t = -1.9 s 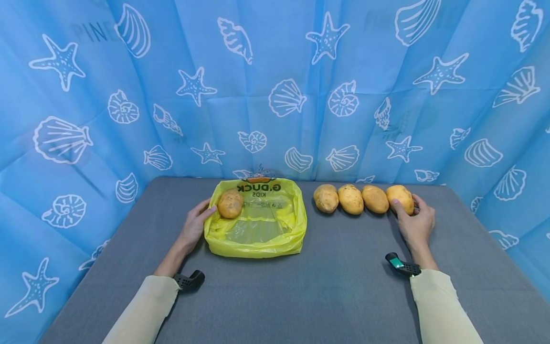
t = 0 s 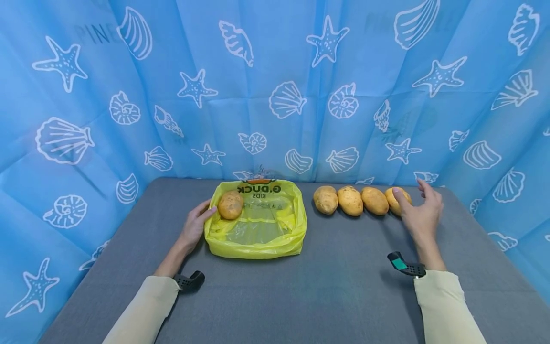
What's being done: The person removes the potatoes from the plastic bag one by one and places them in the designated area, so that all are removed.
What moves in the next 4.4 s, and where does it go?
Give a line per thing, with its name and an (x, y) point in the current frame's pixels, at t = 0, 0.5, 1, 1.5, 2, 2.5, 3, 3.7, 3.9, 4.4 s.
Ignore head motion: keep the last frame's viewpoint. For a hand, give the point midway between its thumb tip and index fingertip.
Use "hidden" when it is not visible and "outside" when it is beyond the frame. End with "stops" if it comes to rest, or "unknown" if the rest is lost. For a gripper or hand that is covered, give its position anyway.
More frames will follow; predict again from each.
right hand: (413, 184) (386, 178) (348, 183) (303, 188) (263, 191) (241, 194) (234, 195) (230, 198) (231, 197) (239, 193)

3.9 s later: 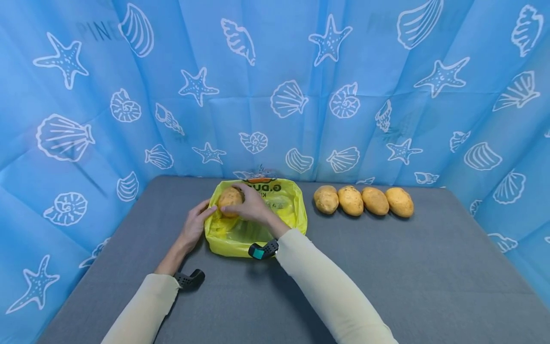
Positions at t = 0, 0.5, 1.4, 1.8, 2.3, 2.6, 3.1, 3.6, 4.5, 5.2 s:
yellow-brown potato: (230, 202) (239, 197) (274, 197) (302, 196) (340, 193) (354, 191) (378, 185) (409, 186) (429, 201) (426, 204)
right hand: (232, 196) (240, 192) (277, 193) (305, 192) (346, 189) (362, 185) (385, 179) (417, 181) (440, 201) (440, 206)

